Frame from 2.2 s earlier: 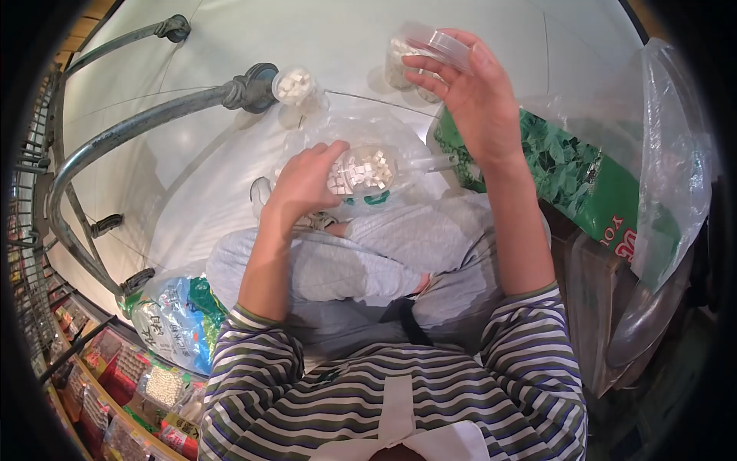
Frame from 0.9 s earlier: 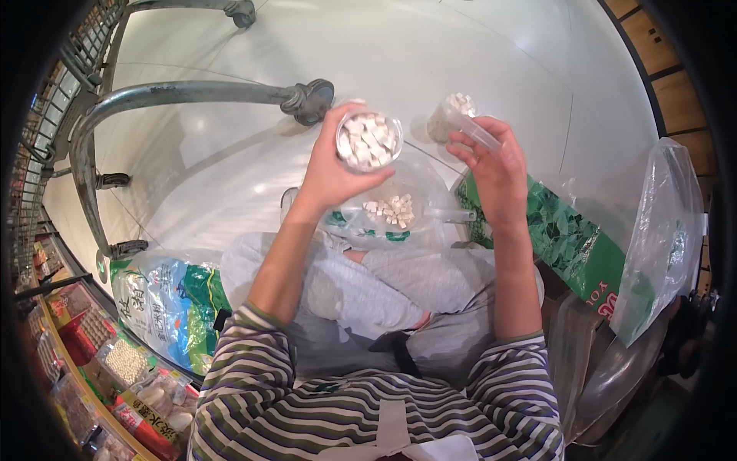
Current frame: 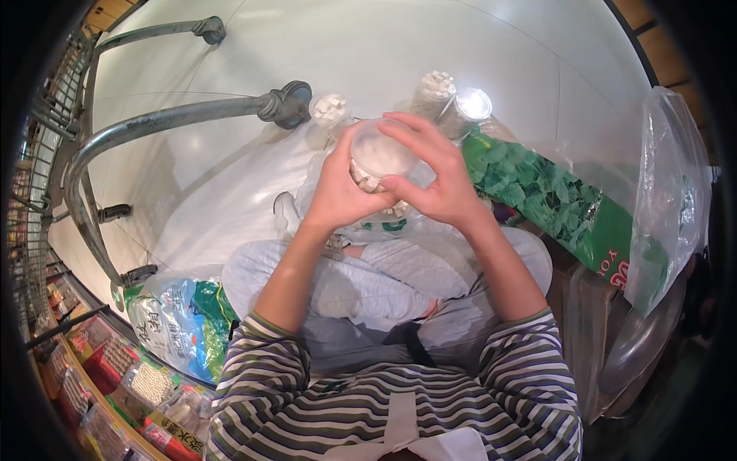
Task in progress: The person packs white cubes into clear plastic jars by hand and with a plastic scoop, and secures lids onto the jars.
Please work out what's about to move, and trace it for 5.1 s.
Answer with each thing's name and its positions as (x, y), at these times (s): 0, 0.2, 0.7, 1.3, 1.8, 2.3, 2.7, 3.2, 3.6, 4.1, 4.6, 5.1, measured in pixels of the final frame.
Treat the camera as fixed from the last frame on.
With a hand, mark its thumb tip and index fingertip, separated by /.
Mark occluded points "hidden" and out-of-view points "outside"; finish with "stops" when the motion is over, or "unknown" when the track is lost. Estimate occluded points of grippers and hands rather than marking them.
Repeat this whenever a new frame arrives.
clear plastic jar full of white cubes: (375, 168) (375, 169) (368, 170) (372, 199) (379, 212) (381, 187) (382, 205) (382, 204) (382, 212) (381, 157) (380, 181) (367, 167)
clear plastic jar lid: (383, 148) (390, 150) (377, 141) (382, 148) (383, 162) (388, 158) (383, 154) (388, 156) (390, 158) (422, 149) hidden hidden
left hand: (399, 188)/(375, 124) (400, 191)/(379, 123) (396, 174)/(360, 125) (405, 197)/(369, 129) (406, 203)/(358, 117) (409, 201)/(349, 121) (401, 196)/(357, 121) (406, 194)/(353, 124) (405, 190)/(364, 131) (391, 179)/(353, 110) (380, 201)/(348, 145) (358, 168)/(343, 131)
right hand: (384, 184)/(382, 129) (380, 185)/(384, 135) (396, 156)/(397, 120) (401, 155)/(386, 129) (395, 160)/(375, 140) (377, 179)/(371, 143) (391, 172)/(371, 136) (371, 169)/(373, 147) (384, 163)/(373, 150) (430, 129)/(399, 133) (432, 129)/(398, 123) (410, 139)/(381, 151)

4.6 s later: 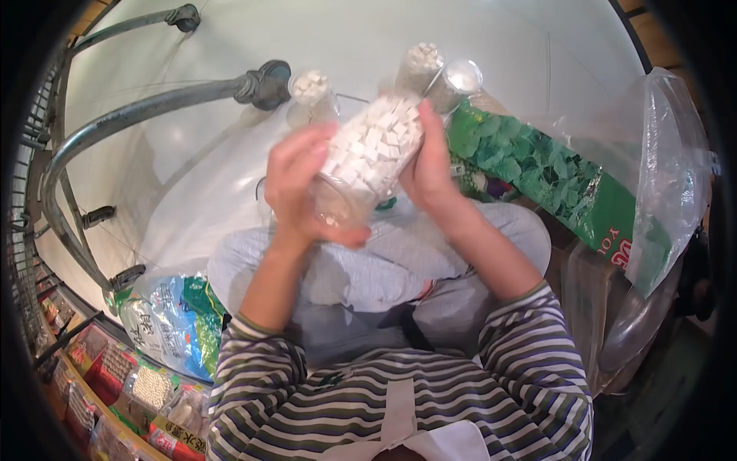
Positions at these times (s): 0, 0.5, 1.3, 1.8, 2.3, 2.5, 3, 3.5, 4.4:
clear plastic jar full of white cubes: (367, 158) (354, 144) (352, 124) (345, 118) (353, 125) (354, 123) (351, 119) (360, 112) (359, 111)
clear plastic jar lid: hidden hidden hidden hidden (403, 119) (403, 117) (407, 113) (412, 104) (408, 103)
left hand: (369, 180)/(330, 120) (343, 144)/(324, 104) (299, 99)/(313, 96) (311, 107)/(298, 92) (297, 110)/(320, 112) (295, 110)/(320, 112) (285, 94)/(326, 111) (297, 100)/(333, 115) (303, 97)/(333, 108)
right hand: (422, 101)/(385, 95) (398, 113)/(367, 127) (387, 98)/(369, 125) (387, 102)/(366, 123) (391, 103)/(388, 97) (394, 94)/(391, 92) (390, 100)/(387, 103) (398, 93)/(406, 80) (381, 105)/(399, 78)

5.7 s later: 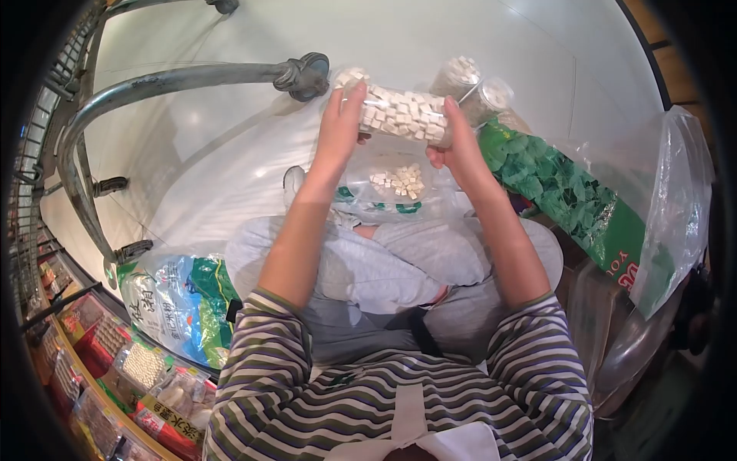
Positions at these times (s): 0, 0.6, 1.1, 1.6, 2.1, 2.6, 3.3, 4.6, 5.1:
clear plastic jar full of white cubes: (403, 115) (442, 126) (443, 114) (410, 64) (401, 72) stops
clear plastic jar lid: (447, 122) (452, 81) (445, 101) (408, 51) (401, 60) stops
left hand: (361, 83)/(364, 96) (411, 126)/(456, 159) (397, 108)/(402, 115) (383, 122)/(372, 113) (389, 132)/(378, 126) (397, 149)/(391, 154) (383, 139)/(391, 140) (124, 263)/(122, 249) (273, 325)/(237, 325)
right hand: (446, 101)/(420, 114) (433, 129)/(476, 62) (423, 134)/(460, 75) (400, 73)/(425, 27) (394, 85)/(416, 47) (492, 108)/(499, 91) (445, 155)/(448, 141) (445, 155)/(445, 139) (429, 159)/(427, 145)

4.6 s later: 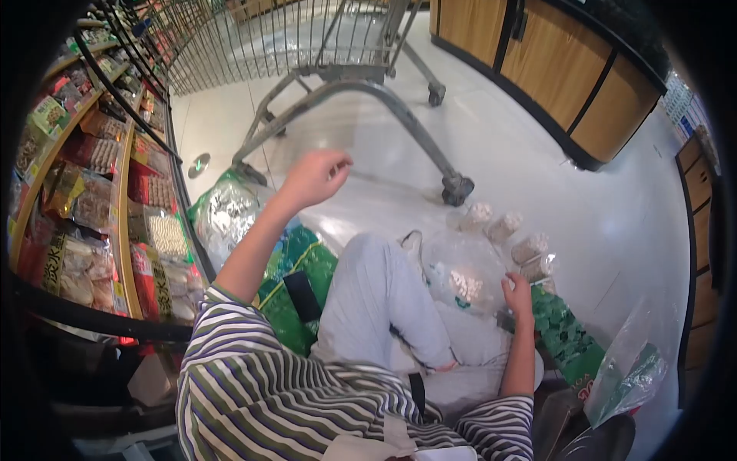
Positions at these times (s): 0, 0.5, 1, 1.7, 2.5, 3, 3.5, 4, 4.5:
black smartphone: (302, 296) (302, 296) (296, 285) (273, 247) stops
green and blue printed plastic sack: (263, 256) (263, 256) (263, 256) (263, 256) (265, 265) (268, 255) (266, 249) (270, 239) (270, 239)
clear plastic jar, mostly empty: hidden hidden hidden hidden hidden hidden hidden (308, 303) (462, 263)
left hand: (346, 173)/(348, 168) (312, 310)/(288, 287) (314, 299)/(287, 269) (312, 286)/(310, 287) (305, 317)/(316, 320) (282, 282)/(275, 274) (305, 275)/(299, 266) (319, 331)/(315, 305) (457, 269)/(473, 238)
right hand: (503, 282)/(508, 274) (494, 279)/(497, 272) (494, 284)/(497, 275) (492, 285)/(494, 276) (488, 287)/(491, 280) (487, 288)/(491, 278) (486, 290)/(491, 281) (486, 290)/(490, 279) (469, 288)/(481, 249)

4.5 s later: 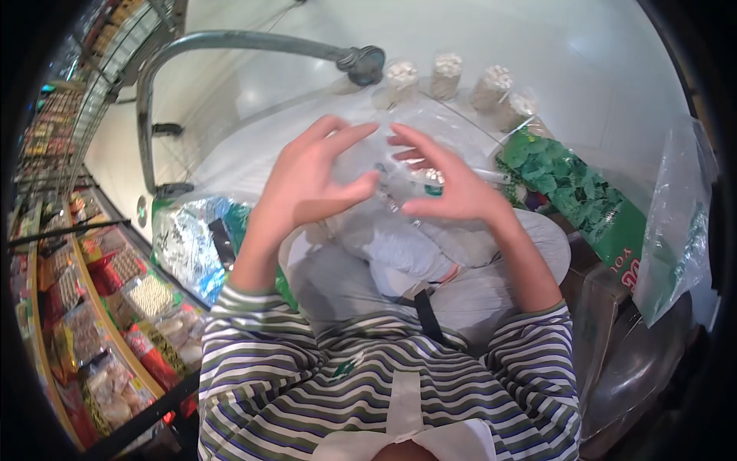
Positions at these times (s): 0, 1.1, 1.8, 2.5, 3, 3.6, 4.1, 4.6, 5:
clear plastic scoop: (432, 175) (432, 175) (432, 175) (429, 167) (479, 122) (465, 94) (469, 88) (483, 70) (455, 150)
clear plastic jar, mostly empty: (374, 167) (434, 156) (406, 118) (368, 74) (385, 97) (396, 106) (401, 106) (403, 99) (382, 73)
clear plastic jar lid: (400, 179) (483, 129) (428, 87) (344, 55) (360, 73) hidden hidden (381, 71) (353, 60)
left hand: (368, 181)/(371, 123) (412, 140)/(457, 183) (406, 130)/(433, 113) (370, 102)/(352, 53) (374, 119)/(378, 73) (394, 132)/(400, 87) (398, 133)/(402, 84) (397, 125)/(392, 80) (389, 103)/(361, 62)
right hand: (404, 195)/(397, 131) (478, 144)/(475, 105) (472, 112)/(457, 104) (486, 176)/(484, 172) (559, 159)/(554, 150) (574, 107)/(558, 91) (580, 98)/(564, 81) (599, 96)/(583, 75) (538, 172)/(536, 166)

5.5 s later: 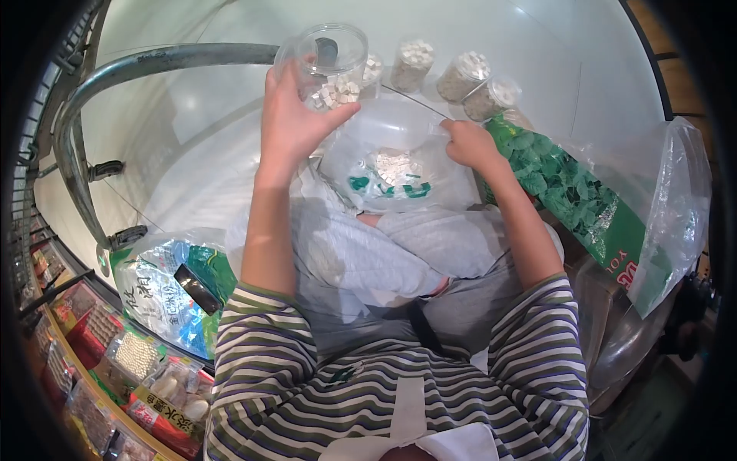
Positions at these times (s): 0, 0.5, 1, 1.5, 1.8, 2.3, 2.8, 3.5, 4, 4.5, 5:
clear plastic jar, mostly empty: (332, 69) (341, 70) (350, 75) (351, 75) (354, 75) (353, 76) (395, 116) (377, 89) stops
clear plastic jar lid: (295, 60) (304, 63) (313, 63) (314, 62) (316, 64) (316, 62) (368, 85) (343, 66) stops
pinch of white cubes: hidden hidden hidden hidden hidden (393, 164) (436, 103) hidden hidden hidden hidden
left hand: (355, 106)/(312, 58) (359, 108)/(317, 58) (364, 114)/(325, 64) (362, 114)/(321, 64) (363, 114)/(323, 64) (360, 115)/(320, 65) (381, 146)/(378, 90) (373, 125)/(352, 70) stops
right hand: (453, 145)/(445, 131) (425, 150)/(418, 143) (401, 181)/(393, 173) (399, 180)/(393, 174) (398, 179)/(391, 173) (400, 173)/(393, 160) (437, 113)/(442, 93) (423, 163)/(420, 162) (408, 183)/(410, 180) (389, 165)/(389, 158) (384, 164)/(387, 158)

